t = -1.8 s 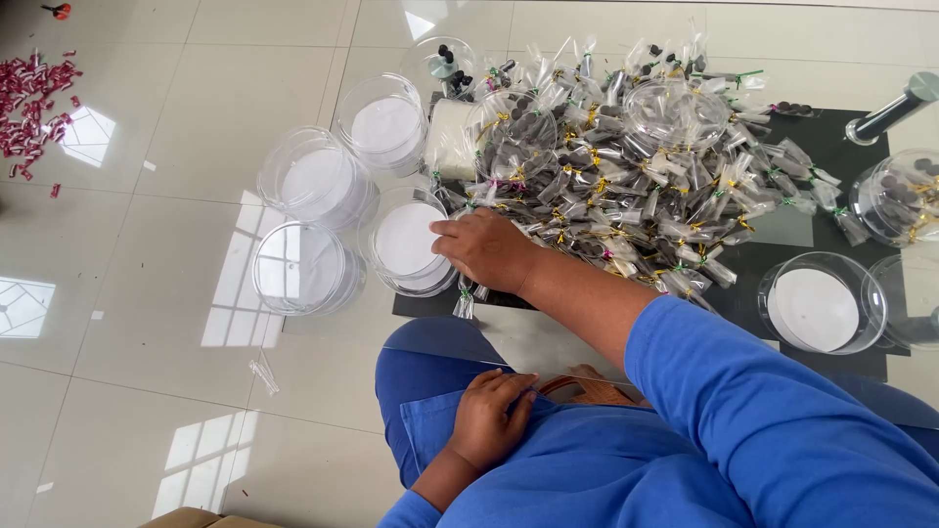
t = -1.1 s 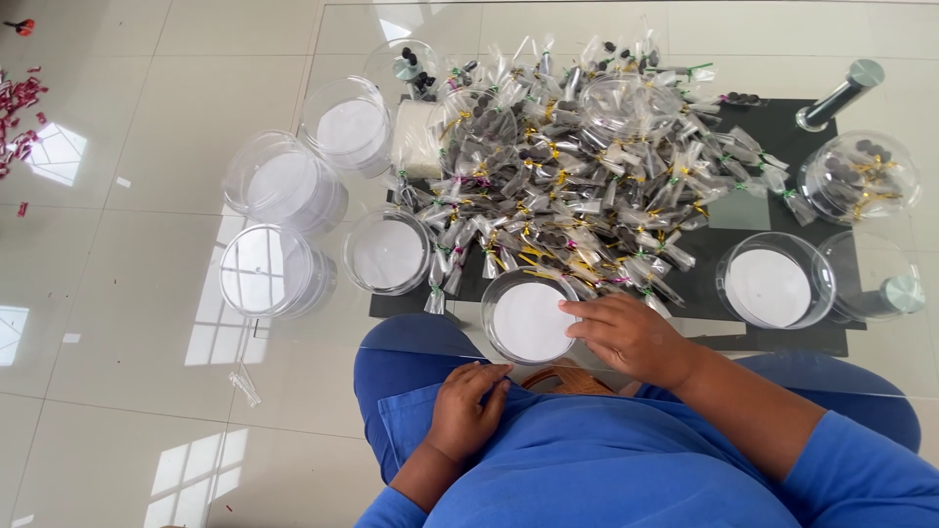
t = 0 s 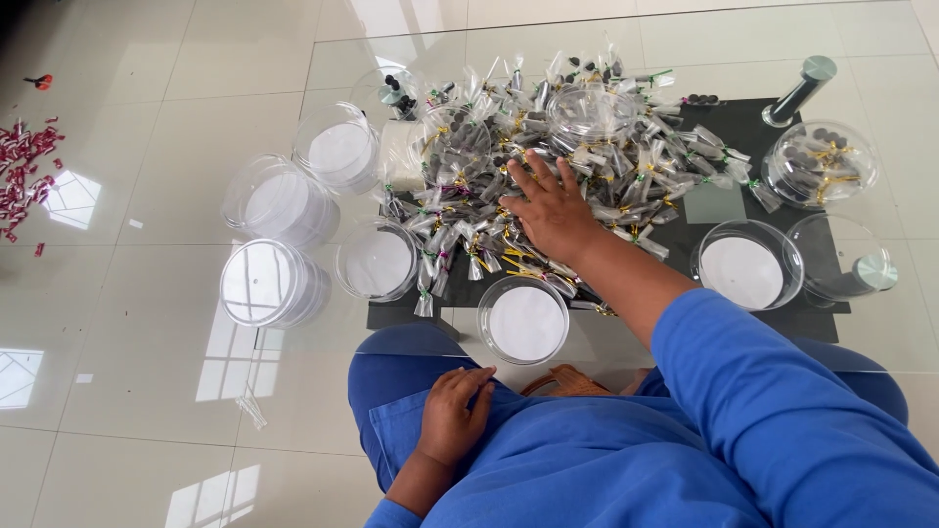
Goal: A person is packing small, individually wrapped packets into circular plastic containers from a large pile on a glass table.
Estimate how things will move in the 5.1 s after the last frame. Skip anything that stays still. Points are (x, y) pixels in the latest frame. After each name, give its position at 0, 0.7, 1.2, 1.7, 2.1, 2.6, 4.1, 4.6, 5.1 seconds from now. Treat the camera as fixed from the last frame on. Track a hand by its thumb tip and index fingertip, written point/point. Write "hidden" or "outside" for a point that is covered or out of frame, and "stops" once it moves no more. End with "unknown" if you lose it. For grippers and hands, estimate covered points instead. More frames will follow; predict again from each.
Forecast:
clear packet of dark pieces with gold tie: hidden (534, 312) (556, 304) (572, 298) (562, 303) (559, 306) (564, 293) (567, 298) (560, 292)
left hand: (489, 386)/(493, 368) (470, 314)/(496, 303) (555, 321)/(553, 304) (566, 307)/(568, 297) (549, 301)/(560, 291) (545, 301)/(553, 289) (556, 304)/(563, 298) (563, 299)/(564, 289) (554, 307)/(557, 297)
right hand: (521, 219)/(502, 203) (559, 292)/(550, 288) (596, 298)/(589, 281) (577, 297)/(575, 290) (573, 296)/(574, 296) (574, 291)/(572, 292) (579, 295)/(581, 298) (570, 298)/(568, 295) (570, 298)/(568, 290)

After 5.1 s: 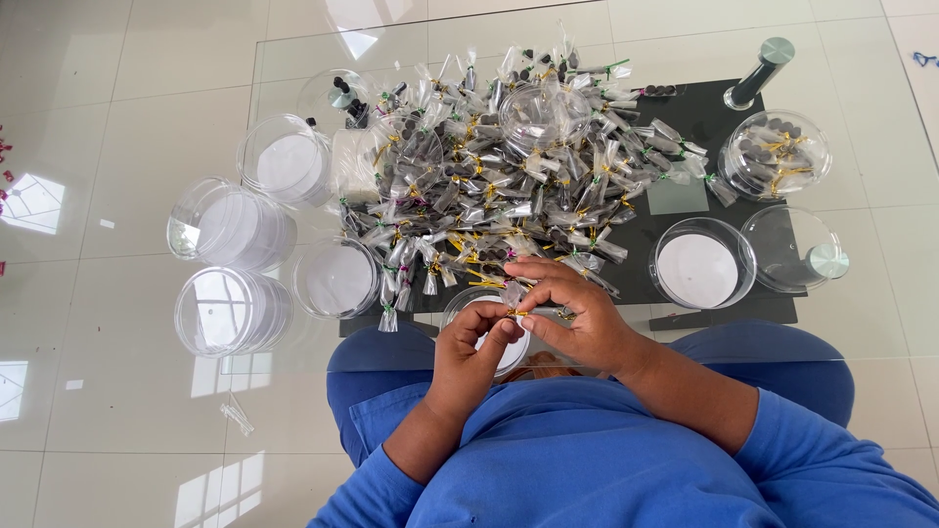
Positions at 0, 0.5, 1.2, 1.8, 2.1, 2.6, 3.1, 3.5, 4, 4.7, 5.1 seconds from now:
left hand: (508, 324)/(512, 313) (513, 325)/(515, 314) (514, 321)/(521, 316) (520, 326)/(517, 307) (504, 320)/(521, 307) (514, 323)/(504, 311) (514, 327)/(531, 319) (518, 325)/(508, 312) (508, 326)/(506, 309) (522, 336)/(512, 313) (514, 322)/(515, 309)

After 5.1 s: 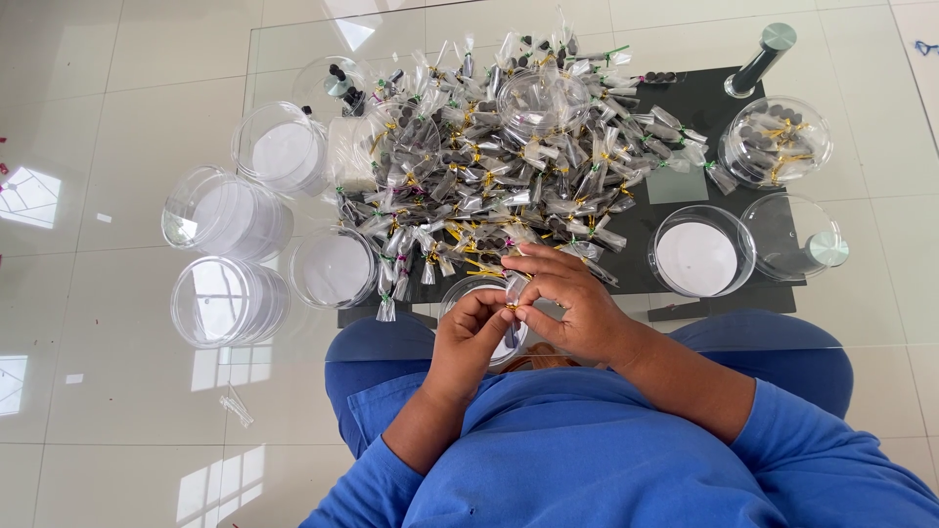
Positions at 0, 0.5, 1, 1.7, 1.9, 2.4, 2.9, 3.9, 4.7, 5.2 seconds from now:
clear packet of dark pieces with gold tie: (512, 314) (510, 320) (510, 300) (517, 323) (513, 311) (502, 319) (510, 320) (514, 378) (547, 355) (607, 294)
left hand: (512, 311)/(513, 297) (504, 314)/(509, 296) (502, 307)/(507, 307) (512, 318)/(520, 312) (508, 315)/(506, 305) (512, 316)/(513, 312) (513, 321)/(514, 317) (515, 388)/(507, 384) (557, 471)/(558, 450) outside
right hand: (515, 308)/(523, 309) (517, 301)/(522, 311) (518, 304)/(520, 307) (525, 323)/(498, 309) (516, 320)/(507, 302) (516, 318)/(520, 318) (517, 323)/(507, 309) (516, 386)/(518, 386) (547, 365)/(547, 365) (611, 298)/(614, 299)

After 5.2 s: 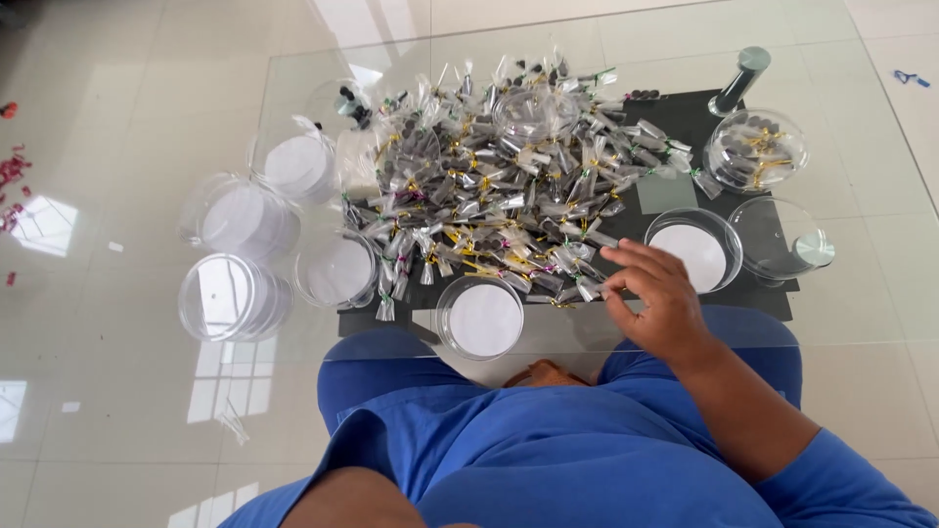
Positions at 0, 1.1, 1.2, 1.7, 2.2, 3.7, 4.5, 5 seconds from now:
clear packet of dark pieces with gold tie: (602, 289) (597, 285) (595, 285) (553, 317) (554, 359) (529, 338) (492, 317) (486, 303)
right hand: (605, 292)/(608, 293) (610, 289)/(612, 291) (610, 287)/(611, 289) (566, 316)/(571, 318) (554, 348)/(556, 356) (527, 331)/(531, 339) (510, 323)/(513, 318) (501, 301)/(509, 300)

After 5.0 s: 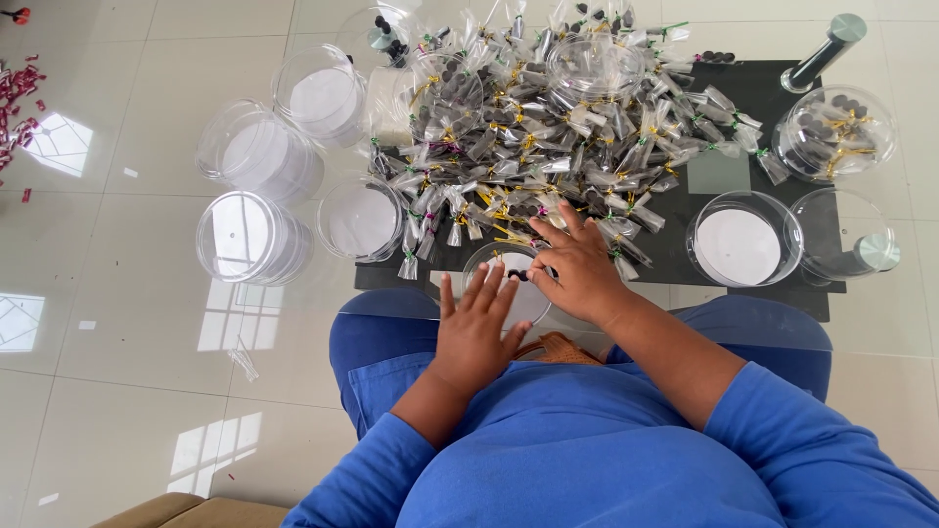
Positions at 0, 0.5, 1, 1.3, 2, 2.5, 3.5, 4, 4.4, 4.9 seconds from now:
clear packet of dark pieces with gold tie: hidden hidden hidden hidden (557, 293) (544, 282) (509, 287) stops
left hand: (527, 320)/(514, 278) (539, 329)/(512, 283) (465, 222)/(448, 220) (462, 220)/(459, 221) (545, 305)/(546, 303) (522, 299)/(527, 301) (532, 342)/(515, 296) (527, 337)/(516, 298) (505, 333)/(486, 279) (472, 308)/(436, 256)
right hand: (529, 274)/(537, 273) (528, 280)/(533, 274) (555, 282)/(551, 265) (567, 290)/(562, 271) (565, 302)/(563, 301) (554, 294)/(554, 295) (529, 290)/(535, 283) (542, 279)/(543, 272) (590, 249)/(589, 235) (530, 207)/(515, 205)

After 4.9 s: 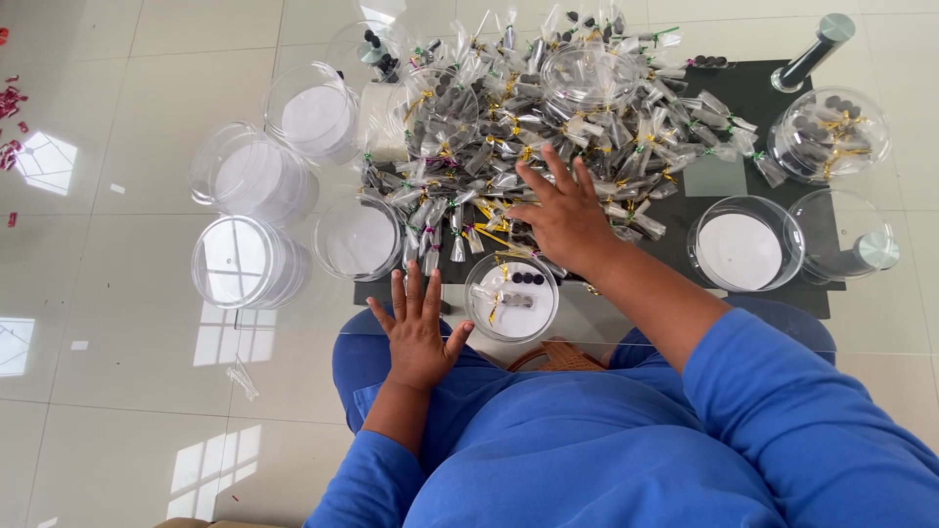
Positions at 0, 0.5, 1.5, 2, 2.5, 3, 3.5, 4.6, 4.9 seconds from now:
clear packet of dark pieces with gold tie: hidden hidden (516, 299) (512, 305) (518, 305) (518, 308) (515, 307) (536, 329) (549, 355)
left hand: (475, 323)/(437, 271) (473, 319)/(435, 268) (513, 311)/(508, 277) (515, 312)/(515, 283) (514, 312)/(514, 297) (514, 306)/(516, 295) (508, 307)/(512, 299) (527, 324)/(526, 320) (540, 354)/(541, 350)
right hand: (529, 218)/(514, 217) (524, 212)/(525, 204) (528, 302)/(523, 294) (529, 298)/(530, 291) (525, 305)/(530, 300) (525, 308)/(532, 303) (527, 315)/(524, 305) (543, 324)/(535, 313) (548, 355)/(545, 344)

